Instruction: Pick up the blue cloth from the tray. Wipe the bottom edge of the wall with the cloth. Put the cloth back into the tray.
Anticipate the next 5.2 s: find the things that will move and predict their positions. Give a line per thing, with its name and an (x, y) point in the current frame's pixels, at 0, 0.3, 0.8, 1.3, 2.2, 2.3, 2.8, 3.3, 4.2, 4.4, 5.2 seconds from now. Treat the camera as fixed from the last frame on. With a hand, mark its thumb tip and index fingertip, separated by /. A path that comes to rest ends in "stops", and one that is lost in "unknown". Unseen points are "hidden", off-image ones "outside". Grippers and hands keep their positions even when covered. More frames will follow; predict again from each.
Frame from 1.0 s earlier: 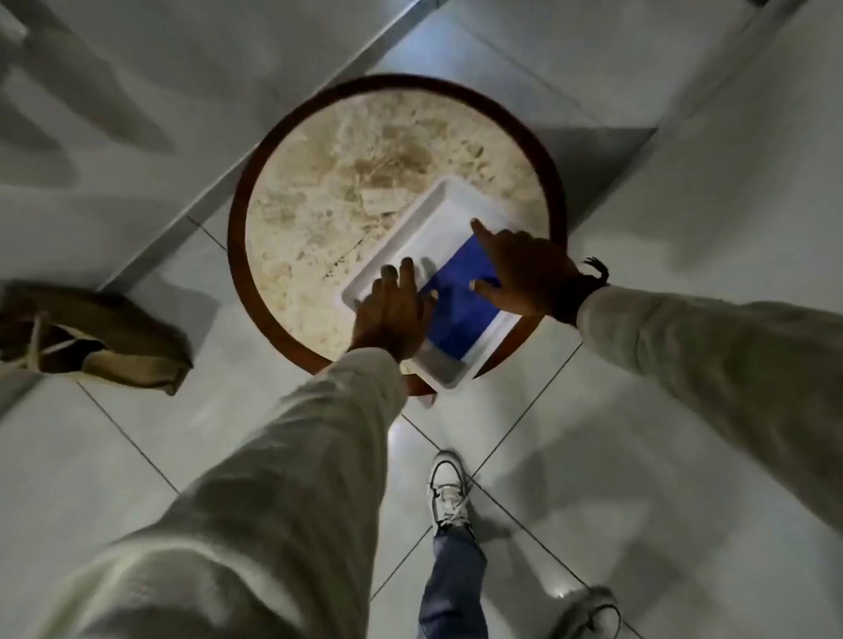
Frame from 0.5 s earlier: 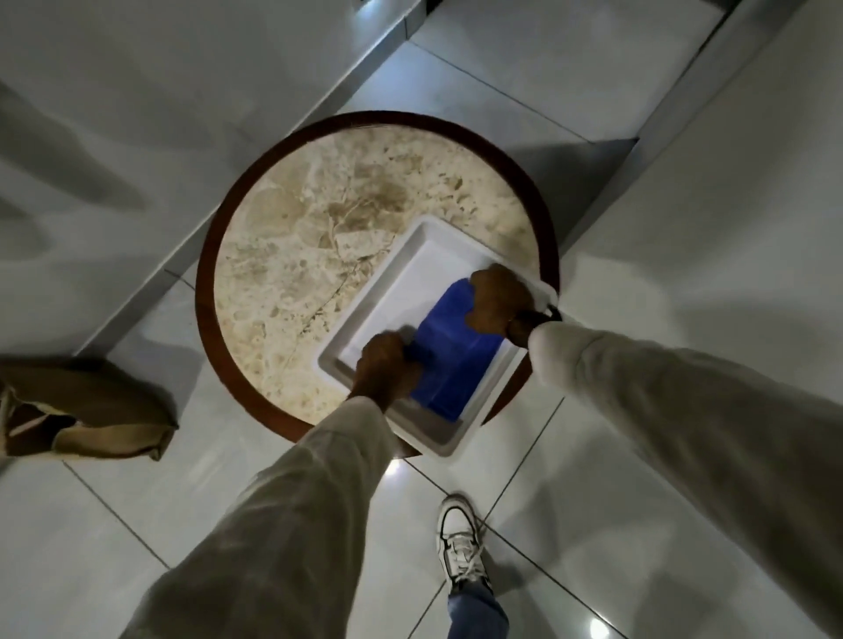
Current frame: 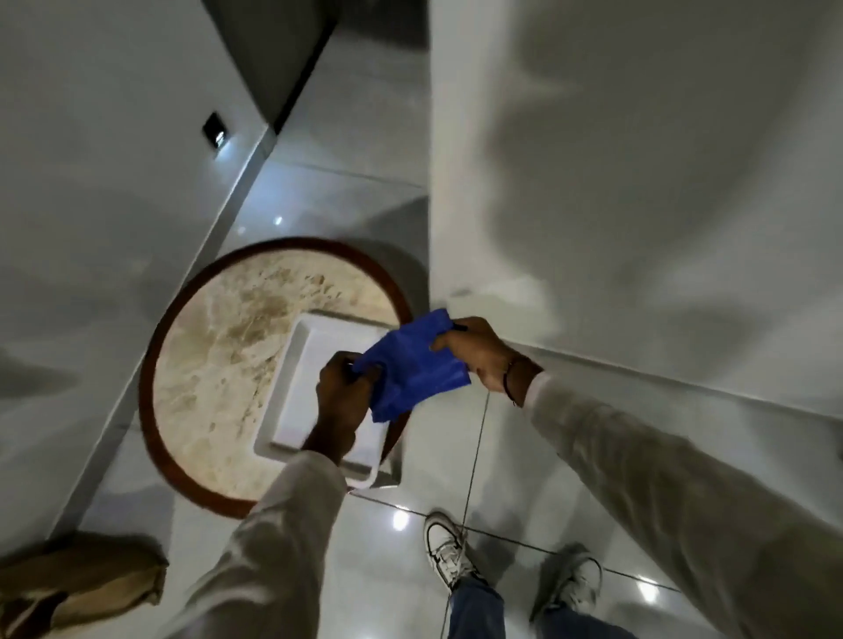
blue cloth: (412, 365) (589, 365) (652, 407) (604, 389) (569, 365) (545, 361) (592, 369) (609, 373) (631, 391) (680, 393) (365, 388)
left hand: (381, 373)/(371, 372) (570, 359)/(570, 369) (652, 364)/(643, 366) (607, 374)/(630, 354) unknown
right hand: (434, 349)/(430, 340) (615, 385)/(594, 365) (655, 408)/(658, 401) (600, 393)/(614, 392) (562, 368)/(563, 365) (539, 365)/(538, 361) (586, 373)/(586, 371) (604, 376)/(606, 374) (621, 401)/(625, 381) (682, 403)/(671, 377) (386, 343)/(382, 334)

